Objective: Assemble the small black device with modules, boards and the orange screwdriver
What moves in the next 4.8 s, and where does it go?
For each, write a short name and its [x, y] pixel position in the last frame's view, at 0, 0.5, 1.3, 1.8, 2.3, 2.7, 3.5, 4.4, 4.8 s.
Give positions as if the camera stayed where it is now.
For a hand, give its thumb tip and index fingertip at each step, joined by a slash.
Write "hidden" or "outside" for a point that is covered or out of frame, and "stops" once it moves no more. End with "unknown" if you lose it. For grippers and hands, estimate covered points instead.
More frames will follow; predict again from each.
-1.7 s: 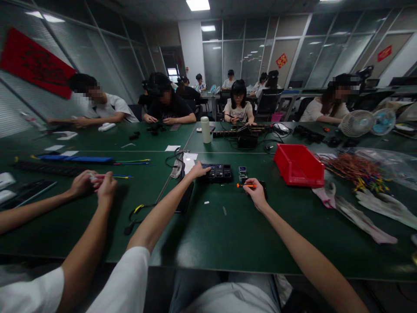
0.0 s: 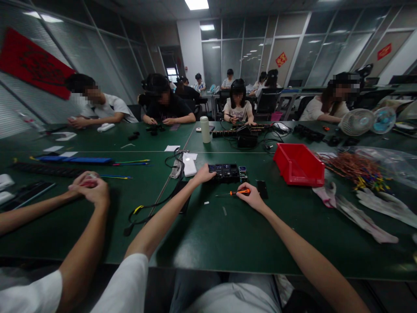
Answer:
orange-handled screwdriver: [235, 193] [229, 198] [229, 199] [229, 199] [229, 200] [230, 196] [242, 192] stops
green circuit board assembly with display: [242, 173] [242, 173] [242, 173] [242, 173] [245, 172] [244, 169] [231, 190] [230, 190] [233, 184]
black device housing: [234, 172] [234, 173] hidden hidden [237, 175] [237, 171] [223, 192] [220, 191] [217, 188]
left hand: [216, 173]/[210, 165] [234, 182]/[233, 164] [242, 185]/[243, 165] [244, 184]/[245, 166] [245, 183]/[247, 163] [248, 180]/[242, 158] [234, 204]/[225, 179] [232, 207]/[224, 180] [213, 185]/[218, 177]
right hand: [239, 194]/[239, 191] [236, 200]/[236, 196] [235, 200]/[235, 197] [235, 200]/[235, 197] [234, 202]/[234, 198] [236, 200]/[235, 196] [238, 192]/[237, 190] [230, 204]/[233, 182] [232, 197]/[240, 177]

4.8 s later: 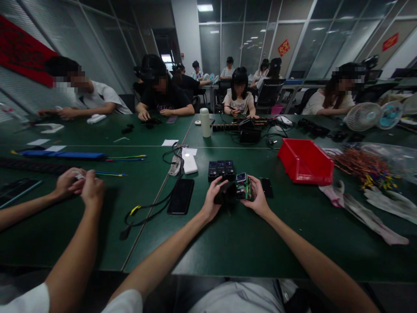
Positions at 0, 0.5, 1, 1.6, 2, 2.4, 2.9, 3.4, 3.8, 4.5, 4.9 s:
green circuit board assembly with display: [242, 187] [240, 189] [240, 188] [237, 187] [237, 189] [236, 189] [235, 189] stops
black device housing: [225, 192] [220, 188] [221, 184] [220, 188] [219, 190] [220, 192] [220, 193] [220, 194] [218, 194] [215, 190] [217, 193]
left hand: [219, 187]/[223, 177] [213, 184]/[221, 180] [215, 184]/[221, 178] [220, 186]/[222, 177] [222, 188]/[221, 176] [223, 189]/[223, 177] [221, 186]/[224, 180] [222, 187]/[225, 181] [221, 187]/[225, 183] [209, 179]/[221, 179] [213, 181]/[224, 182]
right hand: [240, 200]/[248, 177] [237, 204]/[246, 179] [238, 201]/[247, 177] [236, 200]/[244, 176] [235, 201]/[243, 177] stops

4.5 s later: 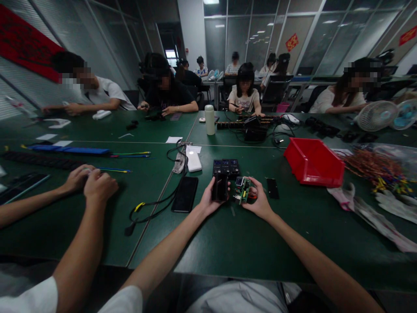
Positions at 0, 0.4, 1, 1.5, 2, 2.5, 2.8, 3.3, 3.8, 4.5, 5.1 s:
black device housing: [221, 190] [223, 193] [224, 194] [223, 192] [224, 193] [227, 196] stops
left hand: [216, 178]/[227, 179] [219, 180]/[230, 181] [222, 182]/[232, 184] [221, 181]/[232, 183] [221, 181]/[232, 182] [223, 184]/[233, 186] stops
right hand: [242, 203]/[249, 178] [241, 204]/[248, 179] [241, 205]/[246, 181] [241, 203]/[247, 180] [243, 203]/[245, 185] [241, 206]/[245, 184] [239, 206]/[245, 182] [239, 205]/[246, 180] [239, 205]/[241, 186] [239, 204]/[238, 188] [239, 205]/[240, 185]

